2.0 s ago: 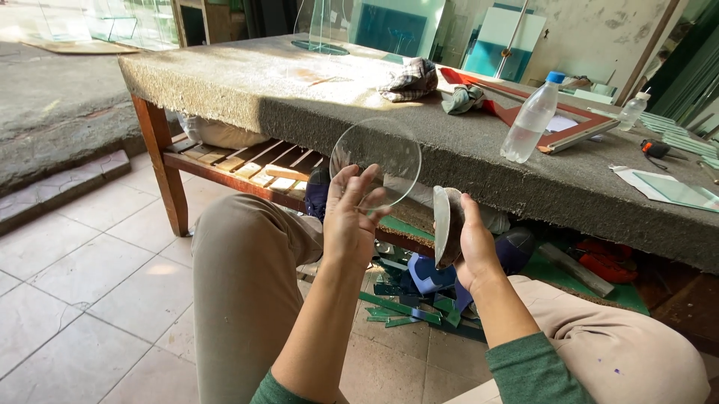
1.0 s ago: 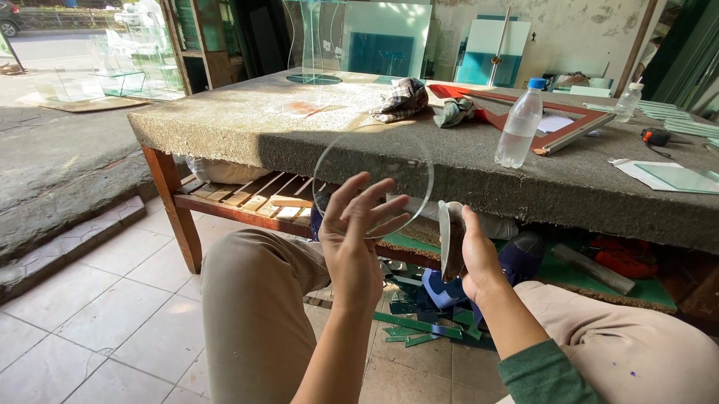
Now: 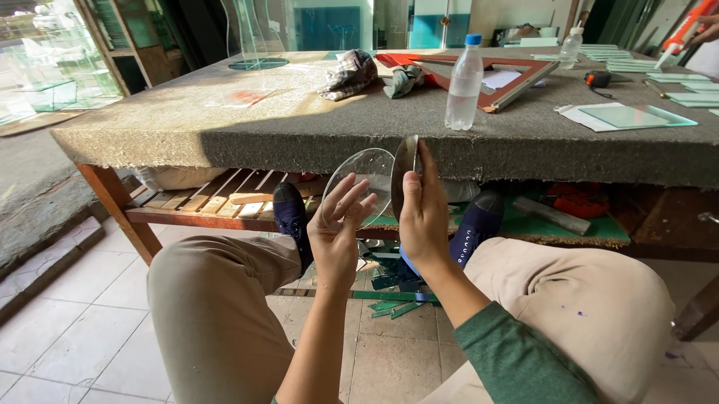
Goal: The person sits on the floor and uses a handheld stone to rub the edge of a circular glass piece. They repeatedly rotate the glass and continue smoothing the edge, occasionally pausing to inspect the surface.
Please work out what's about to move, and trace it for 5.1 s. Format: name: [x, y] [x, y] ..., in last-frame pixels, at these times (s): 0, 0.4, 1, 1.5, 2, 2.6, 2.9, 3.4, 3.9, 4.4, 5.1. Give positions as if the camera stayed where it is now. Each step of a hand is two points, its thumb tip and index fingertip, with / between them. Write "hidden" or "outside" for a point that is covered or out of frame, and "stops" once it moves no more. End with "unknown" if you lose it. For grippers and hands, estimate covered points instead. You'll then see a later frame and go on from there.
round clear glass piece: [361, 189] [387, 202] [386, 207] [385, 211] [380, 216] [378, 218] [370, 216] [369, 216] [368, 215] [370, 213] [381, 205]
gray grinding stone disc: [404, 180] [428, 172] [423, 183] [419, 180] [411, 181] [395, 186] [384, 182] [388, 186] [386, 185] [396, 186] [422, 192]
left hand: [362, 202]/[352, 174] [385, 214]/[391, 189] [380, 220]/[390, 194] [379, 225]/[389, 196] [379, 229]/[390, 202] [374, 226]/[384, 197] [373, 225]/[382, 198] [373, 223]/[386, 195] [372, 220]/[383, 194] [376, 223]/[385, 198] [376, 216]/[385, 193]
right hand: [415, 169]/[423, 138] [439, 161]/[445, 137] [429, 170]/[434, 146] [417, 175]/[423, 148] [413, 176]/[415, 149] [411, 177]/[412, 148] [401, 183]/[403, 148] [407, 182]/[410, 151] [409, 180]/[411, 146] [408, 183]/[411, 150] [428, 177]/[428, 161]

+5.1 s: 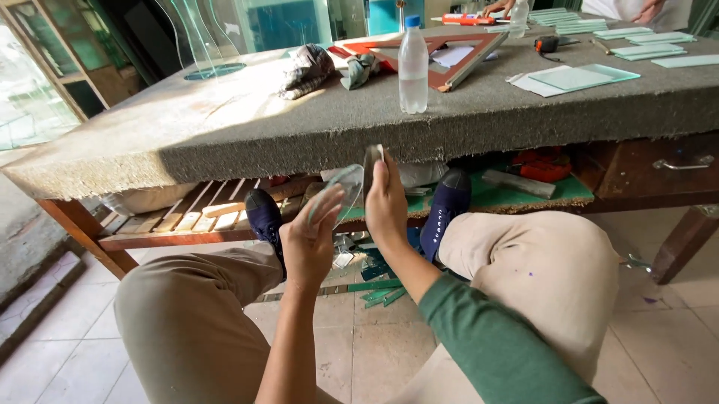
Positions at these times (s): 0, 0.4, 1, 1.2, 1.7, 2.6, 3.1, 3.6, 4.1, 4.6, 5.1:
round clear glass piece: [336, 199] [329, 205] [330, 195] [325, 191] [297, 193] [310, 196] [325, 196] [335, 196] [339, 196] stops
gray grinding stone disc: [373, 180] [355, 168] [372, 172] [368, 211] [369, 178] [363, 184] [372, 176] [377, 168] stops
left hand: [333, 210]/[337, 186] [331, 209]/[336, 186] [329, 205]/[331, 181] [321, 205]/[312, 176] [284, 195]/[273, 181] [303, 196]/[293, 176] [328, 195]/[322, 175] [333, 199]/[336, 181] stops
right hand: [374, 164]/[376, 148] [369, 161]/[374, 136] [372, 165]/[376, 155] [373, 172]/[376, 194] [379, 156]/[369, 151] [367, 166]/[362, 146] [380, 163]/[375, 146] [390, 161]/[379, 146] [392, 154]/[387, 136] [387, 160]/[379, 145] [384, 164]/[379, 149]

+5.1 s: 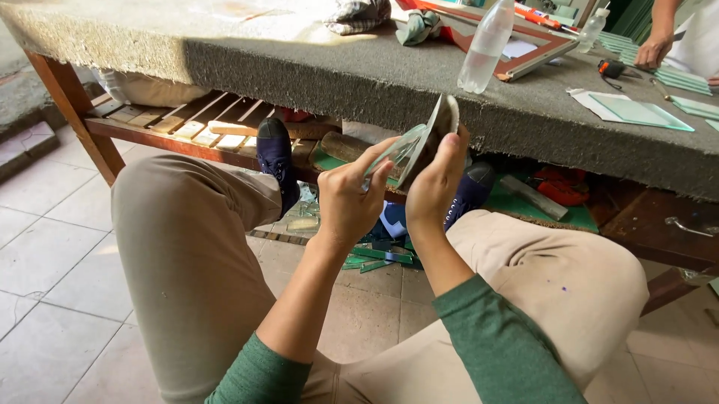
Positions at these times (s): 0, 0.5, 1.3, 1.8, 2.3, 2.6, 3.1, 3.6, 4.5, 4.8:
round clear glass piece: [395, 157] [394, 155] [379, 158] [378, 155] [374, 153] [376, 157] [371, 159] [367, 157] [372, 158] [375, 163]
gray grinding stone disc: [431, 140] [439, 130] [413, 126] [413, 132] [407, 133] [410, 129] [399, 137] [397, 141] [404, 131] [410, 126]
left hand: [388, 161]/[399, 139] [386, 162]/[398, 142] [382, 163]/[391, 140] [378, 162]/[388, 139] [376, 159]/[387, 137] [380, 159]/[392, 136] [373, 163]/[386, 140] [373, 162]/[384, 138] [374, 163]/[382, 138] [371, 168]/[384, 145]
right hand: [449, 137]/[443, 120] [458, 132]/[453, 107] [420, 133]/[429, 95] [425, 135]/[426, 102] [426, 134]/[431, 98] [421, 139]/[430, 97] [416, 136]/[426, 100] [413, 140]/[423, 102] [407, 142]/[416, 101] [407, 133]/[417, 94]

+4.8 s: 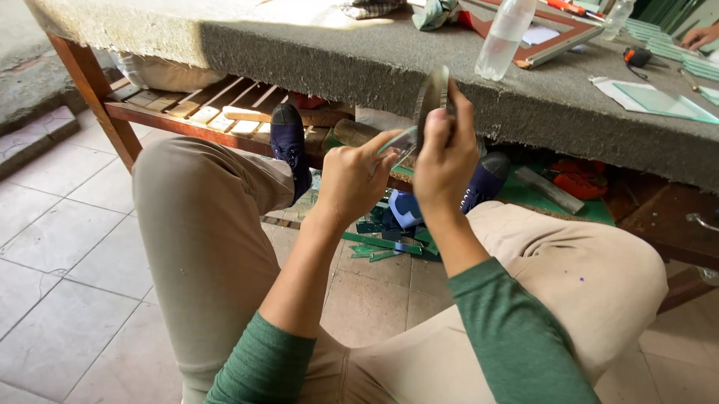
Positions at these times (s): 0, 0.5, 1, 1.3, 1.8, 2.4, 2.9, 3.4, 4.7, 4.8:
round clear glass piece: [394, 150] [393, 151] [391, 145] [400, 143] [417, 145] [443, 143] [403, 148] [389, 149] [379, 155] [391, 149]
gray grinding stone disc: [431, 112] [420, 118] [416, 116] [429, 114] [458, 103] [482, 93] [422, 121] [406, 134] [411, 123] [426, 112]
left hand: [389, 155]/[403, 132] [390, 155]/[400, 135] [386, 154]/[395, 134] [385, 150]/[396, 130] [414, 150]/[419, 123] [401, 161]/[442, 123] [387, 153]/[407, 131] [387, 150]/[399, 129] [379, 160]/[391, 145] [381, 160]/[392, 141]
right hand: [428, 119]/[441, 79] [420, 132]/[428, 92] [416, 126]/[422, 87] [426, 112]/[433, 79] [467, 105]/[468, 58] [493, 128]/[523, 40] [432, 138]/[450, 70] [413, 124]/[425, 76] [404, 133]/[412, 98] [414, 124]/[415, 96]

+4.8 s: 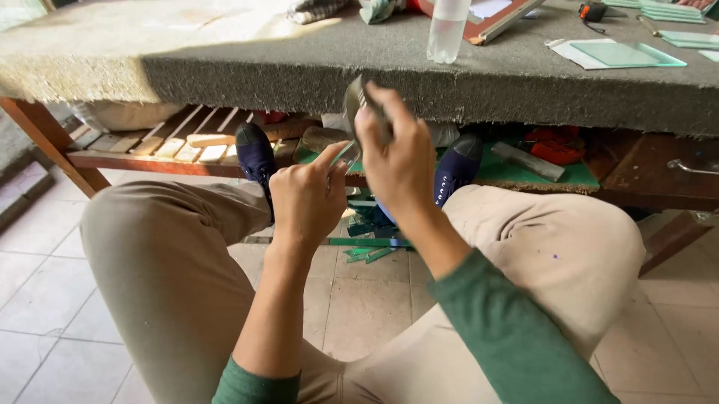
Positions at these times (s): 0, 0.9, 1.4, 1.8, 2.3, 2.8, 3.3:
round clear glass piece: [346, 156] [327, 163] [334, 166] [344, 158] [351, 156] [353, 161] [358, 159]
gray grinding stone disc: [363, 117] [337, 139] [342, 146] [356, 118] [361, 113] [365, 117] [369, 117]
left hand: [339, 169]/[346, 148] [335, 168]/[336, 163] [336, 170]/[339, 168] [335, 168]/[340, 154] [337, 167]/[341, 155] [342, 169]/[348, 152] [343, 167]/[350, 151]
right hand: [350, 132]/[351, 102] [333, 141]/[335, 106] [341, 140]/[343, 109] [350, 118]/[350, 93] [357, 113]/[357, 93] [362, 116]/[362, 98] [368, 111]/[365, 97]

